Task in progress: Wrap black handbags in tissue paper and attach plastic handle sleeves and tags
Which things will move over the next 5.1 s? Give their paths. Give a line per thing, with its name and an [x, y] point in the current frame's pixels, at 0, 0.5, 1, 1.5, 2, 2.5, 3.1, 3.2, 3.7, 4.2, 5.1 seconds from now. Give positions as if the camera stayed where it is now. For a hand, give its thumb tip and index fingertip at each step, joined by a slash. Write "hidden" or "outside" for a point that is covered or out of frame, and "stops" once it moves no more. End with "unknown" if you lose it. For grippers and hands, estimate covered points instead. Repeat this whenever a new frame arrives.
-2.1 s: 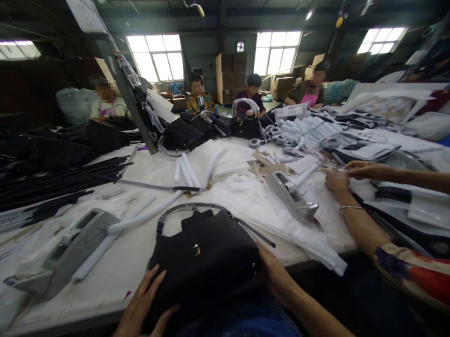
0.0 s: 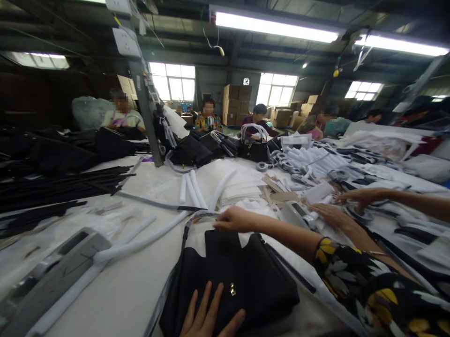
translucent tissue paper sheet: hidden [215, 179] [227, 187] [214, 274] [223, 275] [224, 279] [228, 279] [228, 277] [228, 279] [227, 279] [229, 285]
right hand: [214, 226]/[218, 230] [214, 168]/[218, 167] [212, 200]/[212, 198] [252, 315]/[224, 263] outside/[223, 287] outside/[229, 302] [252, 316]/[232, 284] [251, 304]/[233, 282] [248, 304]/[233, 290] [248, 303]/[233, 284] [254, 324]/[236, 286]

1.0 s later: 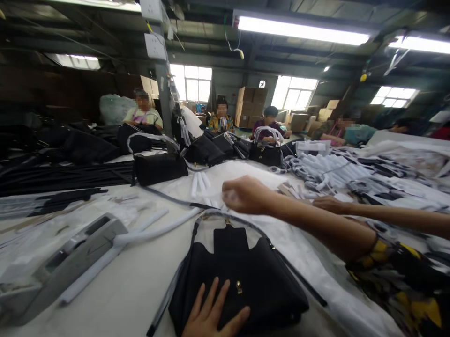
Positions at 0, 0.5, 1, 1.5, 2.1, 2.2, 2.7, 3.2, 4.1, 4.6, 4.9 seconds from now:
black handbag with gold clasp: [238, 283] [238, 283] [238, 283] [238, 283] [238, 283] [238, 283] [238, 283] [238, 283] [238, 283] [238, 283] [235, 273]
translucent tissue paper sheet: [240, 187] [223, 272] [231, 275] [232, 279] [237, 279] [237, 277] [235, 279] [235, 279] [236, 283] [234, 254] [234, 248]
left hand: [229, 320]/[248, 312] [219, 335]/[248, 308] [226, 334]/[247, 311] outside/[242, 318] [233, 306]/[235, 275] [232, 311]/[234, 279] [233, 311]/[233, 279] [234, 313]/[238, 285] [225, 327]/[234, 297] [217, 262]/[220, 252] [221, 258]/[218, 248]
right hand: [226, 199]/[225, 197] [260, 318]/[232, 262] outside/[230, 286] outside/[235, 302] [259, 320]/[240, 284] [258, 308]/[240, 283] [255, 307]/[240, 291] [255, 306]/[240, 285] [260, 328]/[243, 287] [254, 263]/[245, 248] [252, 251]/[246, 247]

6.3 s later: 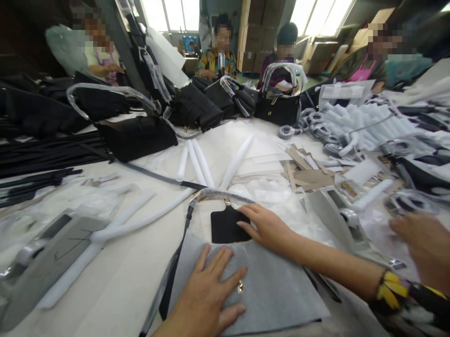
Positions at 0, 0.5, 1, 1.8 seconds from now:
translucent tissue paper sheet: [243, 283] [242, 285] [237, 298] [237, 298]
left hand: [242, 307]/[248, 269] [242, 304]/[247, 270] [236, 312]/[242, 300] [236, 322]/[245, 305]
right hand: [239, 224]/[236, 213] [244, 241]/[228, 235] [259, 285]/[233, 274] [251, 287]/[231, 274]

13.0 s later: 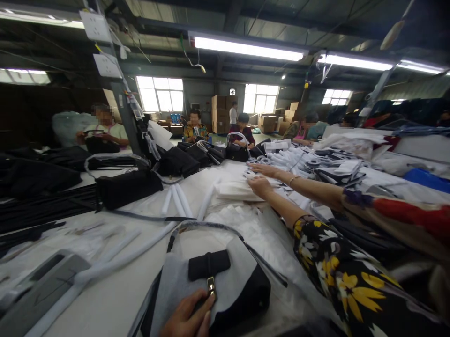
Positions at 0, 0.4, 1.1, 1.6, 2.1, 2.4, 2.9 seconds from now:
white rectangular foam sheet: [236, 190] [202, 283] [192, 278] [211, 290] [211, 293] [215, 293] [211, 297]
left hand: [207, 315]/[215, 295] [208, 316]/[216, 298] [209, 316]/[216, 295] [208, 321]/[213, 314] [212, 331]/[215, 301] [218, 323]/[221, 290] [221, 323]/[223, 291]
right hand: [246, 185]/[247, 183] [205, 262]/[189, 254] [213, 284]/[197, 270] [223, 312]/[208, 298] [221, 314]/[207, 302] [232, 307]/[226, 312] [161, 244]/[153, 240]

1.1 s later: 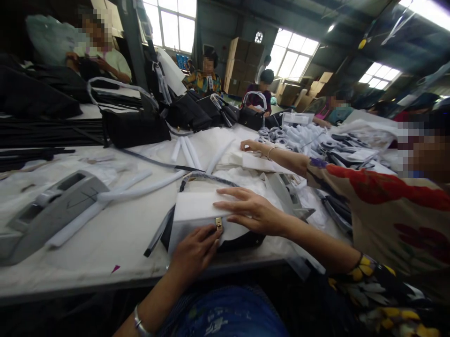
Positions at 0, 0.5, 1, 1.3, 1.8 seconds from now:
white rectangular foam sheet: [210, 213] [219, 227] [221, 228] [223, 229] [217, 231]
left hand: [216, 242]/[223, 231] [216, 245]/[218, 242] [222, 250]/[227, 232] [221, 248]/[227, 228] [223, 248]/[229, 229]
right hand: [228, 220]/[214, 209] [227, 242]/[215, 231] [226, 243]/[214, 234] [239, 239]/[232, 241] [174, 187]/[166, 182]

